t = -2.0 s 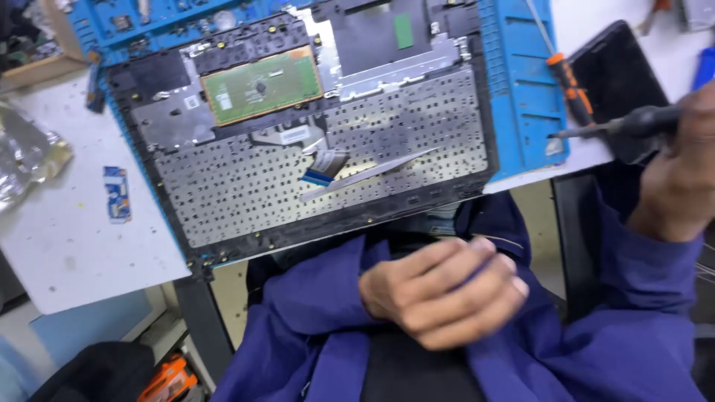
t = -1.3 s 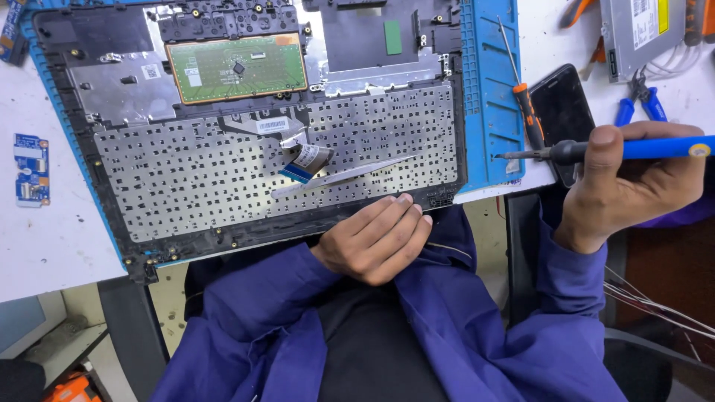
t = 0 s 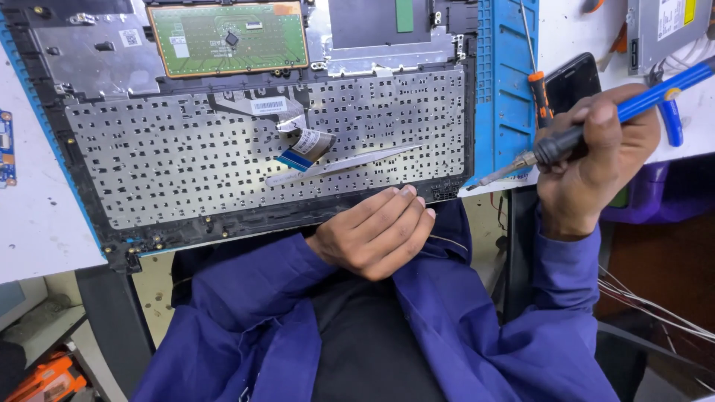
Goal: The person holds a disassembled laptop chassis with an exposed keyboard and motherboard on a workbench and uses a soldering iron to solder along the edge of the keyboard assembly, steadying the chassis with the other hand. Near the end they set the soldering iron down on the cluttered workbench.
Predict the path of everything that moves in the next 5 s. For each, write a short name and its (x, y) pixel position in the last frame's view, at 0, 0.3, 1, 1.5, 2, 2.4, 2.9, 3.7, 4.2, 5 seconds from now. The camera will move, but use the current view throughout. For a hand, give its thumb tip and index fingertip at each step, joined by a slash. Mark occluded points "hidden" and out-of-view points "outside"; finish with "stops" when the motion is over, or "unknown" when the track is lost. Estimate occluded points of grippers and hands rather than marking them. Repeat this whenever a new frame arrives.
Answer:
blue-handled soldering iron: (585, 131) (567, 130) (557, 132) (555, 131) (556, 132) (558, 132) (563, 129) (540, 112) (546, 115) (569, 131)
left hand: (429, 218)/(429, 214) (423, 221)/(425, 213) (421, 221)/(424, 214) (422, 223)/(426, 214) (423, 221)/(424, 214) (419, 224)/(422, 214) (414, 229)/(423, 215) stops
right hand: (605, 107)/(588, 120) (574, 104)/(563, 119) (566, 103)/(559, 121) (564, 101)/(557, 120) (570, 105)/(561, 118) (570, 106)/(570, 117) (583, 106)/(581, 113) (555, 88)/(550, 102) (562, 89)/(560, 98) (577, 102)/(567, 113)

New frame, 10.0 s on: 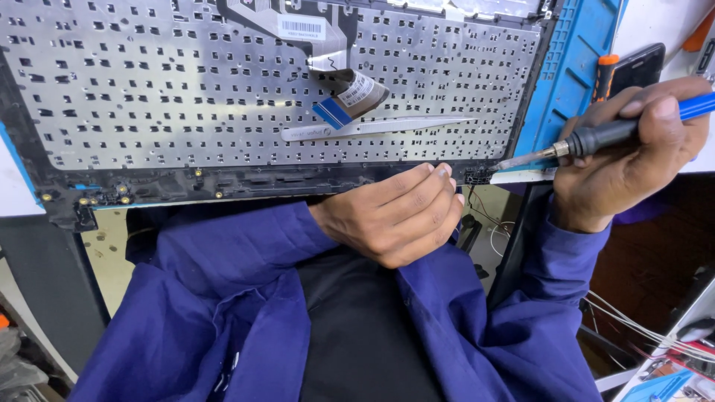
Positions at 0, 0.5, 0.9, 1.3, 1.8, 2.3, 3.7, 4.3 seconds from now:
blue-handled soldering iron: (635, 130) (640, 128) (633, 130) (631, 129) (641, 138) (617, 131) (617, 137) (618, 137)
left hand: (452, 215)/(459, 202) (455, 214)/(459, 200) (451, 215)/(458, 201) (454, 214)/(460, 201) (470, 212)/(471, 202) (472, 202)/(477, 200) stops
right hand: (660, 99)/(638, 113) (665, 101)/(643, 110) (661, 103)/(650, 113) (659, 101)/(638, 113) (676, 111)/(644, 123) (647, 105)/(611, 117) (652, 106)/(621, 117) (655, 107)/(623, 118)

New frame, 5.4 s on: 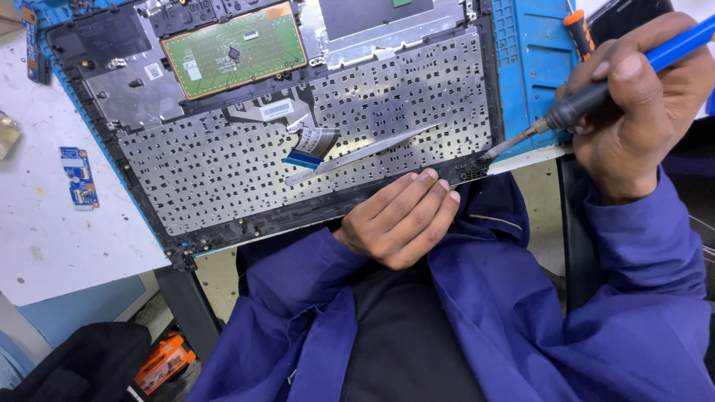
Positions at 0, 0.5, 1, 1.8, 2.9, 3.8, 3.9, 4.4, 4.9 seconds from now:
blue-handled soldering iron: (610, 90) (607, 94) (619, 88) (641, 92) (620, 162) (616, 167) (612, 165) (618, 104) (596, 83)
left hand: (455, 201)/(456, 198) (448, 203)/(450, 197) (430, 210)/(436, 201) (428, 213)/(435, 202) (423, 218)/(433, 202) (422, 216)/(431, 202) (422, 216)/(431, 203) (424, 218)/(434, 202) (441, 216)/(442, 209)
right hand: (622, 53)/(617, 63) (619, 55)/(617, 70) (635, 62)/(623, 74) (660, 69)/(636, 80) (639, 153)/(660, 152) (631, 166)/(649, 152) (629, 160)/(648, 148) (626, 74)/(639, 83) (603, 53)/(594, 78)

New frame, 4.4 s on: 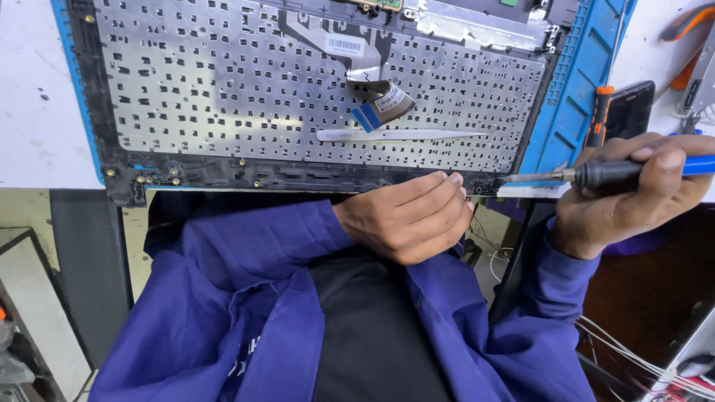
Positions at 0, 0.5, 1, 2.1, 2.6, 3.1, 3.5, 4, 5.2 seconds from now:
blue-handled soldering iron: (643, 172) (621, 149) (620, 139) (630, 178) (605, 205) (601, 210) (599, 211) (605, 215) (616, 158)
left hand: (464, 220)/(470, 206) (486, 223)/(486, 216) (495, 222)/(494, 215) (488, 211)/(492, 210) stops
right hand: (672, 152)/(657, 161) (645, 127)/(615, 144) (632, 124)/(600, 128) (655, 171)/(626, 161) (618, 192)/(623, 191) (609, 201)/(615, 200) (610, 203)/(610, 201) (614, 208)/(618, 207) (629, 148)/(616, 142)

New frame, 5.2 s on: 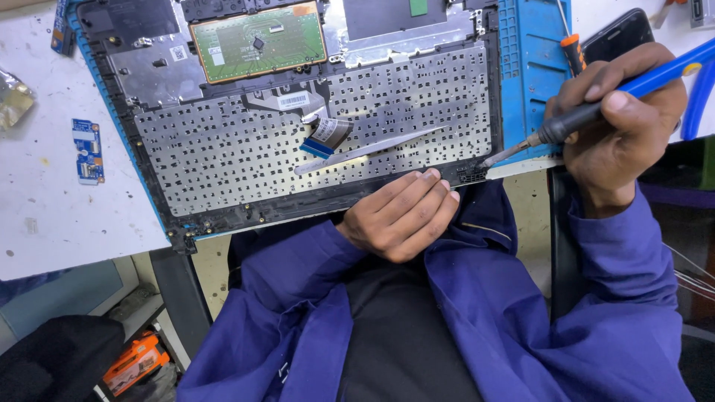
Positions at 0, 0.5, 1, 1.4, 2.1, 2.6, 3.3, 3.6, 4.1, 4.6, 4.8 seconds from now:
blue-handled soldering iron: (603, 107) (606, 107) (604, 108) (628, 142) (620, 206) (598, 196) (626, 177) (651, 140) (606, 203) (596, 198) (589, 196)
left hand: (452, 199)/(455, 197) (451, 201)/(455, 195) (453, 199)/(454, 196) (451, 202)/(452, 197) (437, 205)/(440, 196) (430, 206)/(439, 194) (428, 208)/(437, 196) (429, 206)/(435, 197) (427, 212)/(432, 198) (421, 214)/(433, 199) (420, 214)/(432, 198)
right hand: (607, 94)/(602, 90) (611, 91)/(606, 87) (610, 90)/(604, 89) (639, 131)/(634, 123) (591, 188)/(644, 187) (569, 180)/(620, 182) (602, 160)/(648, 165) (640, 148)/(661, 137) (577, 190)/(613, 176) (572, 189)/(606, 178) (563, 187)/(602, 175)

